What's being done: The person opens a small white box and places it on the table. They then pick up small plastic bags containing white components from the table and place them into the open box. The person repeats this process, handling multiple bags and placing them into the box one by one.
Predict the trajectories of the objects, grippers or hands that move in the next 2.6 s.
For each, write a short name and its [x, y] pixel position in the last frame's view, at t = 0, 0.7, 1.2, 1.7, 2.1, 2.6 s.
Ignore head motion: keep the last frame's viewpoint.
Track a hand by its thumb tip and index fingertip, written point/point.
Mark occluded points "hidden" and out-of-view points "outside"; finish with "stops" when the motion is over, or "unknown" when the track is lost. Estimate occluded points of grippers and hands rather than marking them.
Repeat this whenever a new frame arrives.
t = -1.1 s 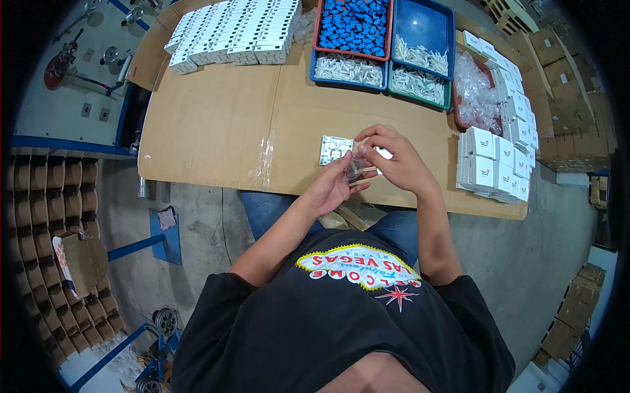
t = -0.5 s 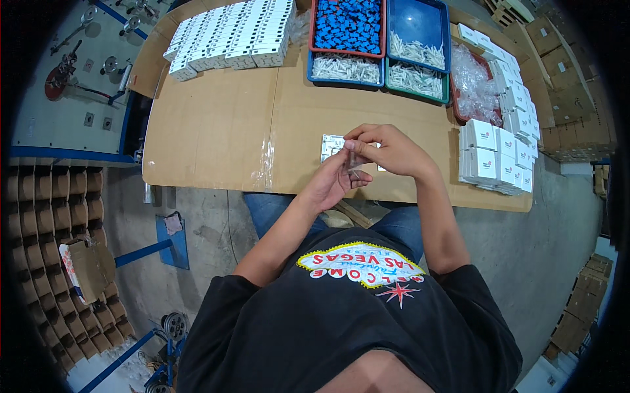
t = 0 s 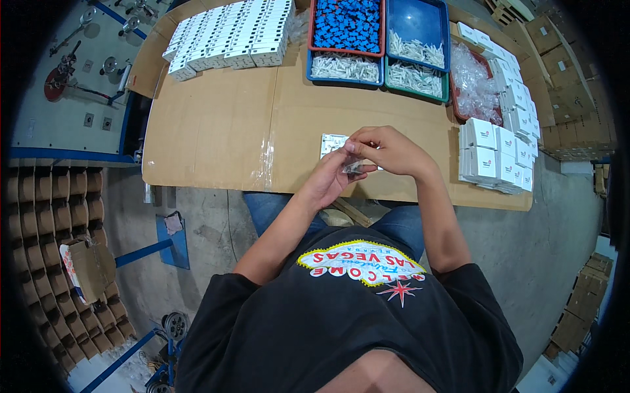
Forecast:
small clear plastic bag: [352, 164] [351, 168] [348, 167] [337, 177] [338, 177] [340, 163]
left hand: [347, 144]/[363, 145] [347, 147]/[362, 148] [343, 147]/[360, 149] [332, 163]/[350, 167] [334, 163]/[350, 168] [331, 148]/[353, 152]
right hand: [351, 148]/[351, 151] [347, 146]/[347, 153] [349, 150]/[350, 158] [424, 65]/[424, 64] [421, 54]/[422, 52] [430, 47]/[431, 46]

